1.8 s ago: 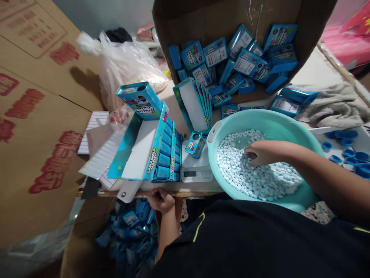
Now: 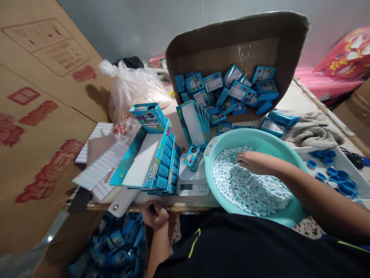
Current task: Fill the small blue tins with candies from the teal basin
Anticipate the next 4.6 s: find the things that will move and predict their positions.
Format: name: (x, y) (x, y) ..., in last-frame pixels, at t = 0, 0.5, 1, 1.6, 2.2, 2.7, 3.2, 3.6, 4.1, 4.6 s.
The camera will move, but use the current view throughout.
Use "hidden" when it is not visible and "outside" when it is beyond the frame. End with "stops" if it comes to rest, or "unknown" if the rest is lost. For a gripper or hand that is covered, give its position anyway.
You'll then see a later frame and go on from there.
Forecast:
small blue candy tin: (193, 157) (193, 157) (193, 157) (189, 157) (129, 119) (134, 111) stops
small blue candy tin: hidden hidden hidden hidden hidden hidden (223, 96) (220, 100) (237, 137) (245, 150)

